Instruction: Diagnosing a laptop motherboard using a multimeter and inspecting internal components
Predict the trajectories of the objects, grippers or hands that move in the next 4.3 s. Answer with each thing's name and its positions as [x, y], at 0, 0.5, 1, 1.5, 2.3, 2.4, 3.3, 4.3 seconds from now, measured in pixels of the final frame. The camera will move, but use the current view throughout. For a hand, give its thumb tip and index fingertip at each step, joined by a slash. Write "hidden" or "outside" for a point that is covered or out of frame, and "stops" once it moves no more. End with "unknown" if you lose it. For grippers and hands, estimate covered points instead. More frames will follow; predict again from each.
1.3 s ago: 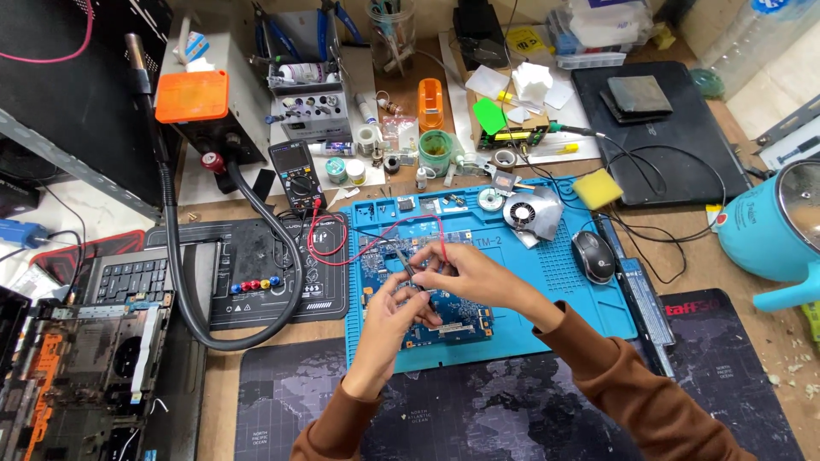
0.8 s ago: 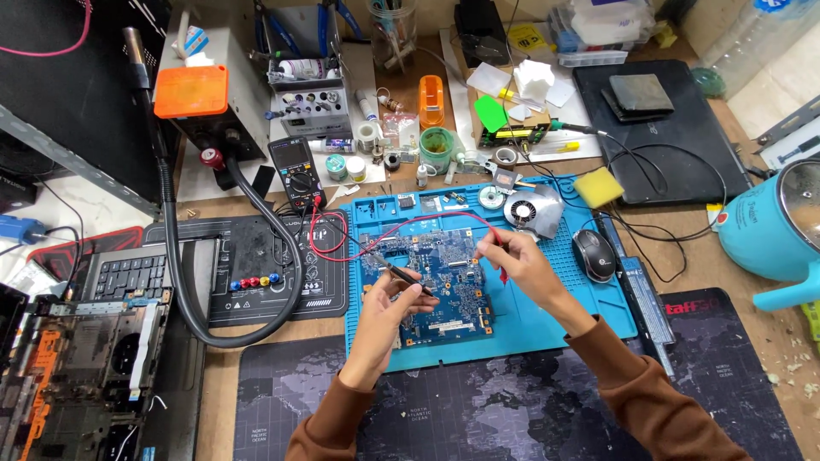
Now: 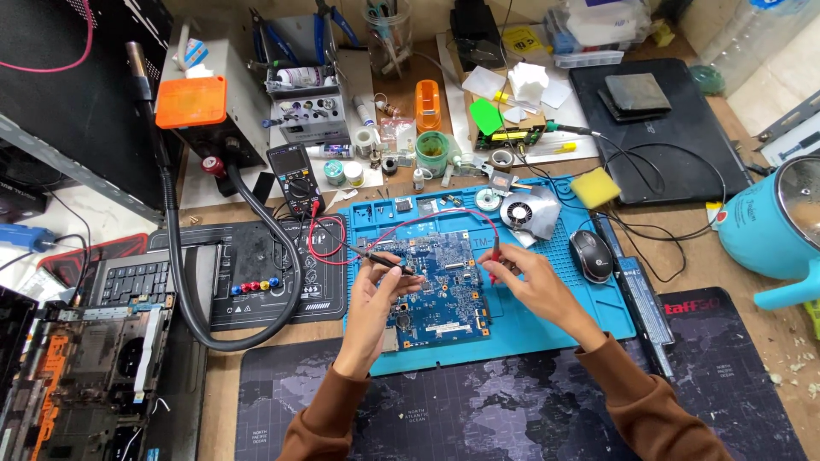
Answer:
red multimeter probe: [495, 260] [474, 266] [468, 258] [470, 254] [448, 241] [450, 241] [439, 247] [438, 247]
right hand: [484, 265]/[478, 264] [463, 270]/[457, 270] [462, 258]/[452, 258] [463, 255]/[455, 254] [438, 251]/[436, 240] [439, 250]/[438, 239] [432, 253]/[433, 248] [429, 255]/[430, 251]

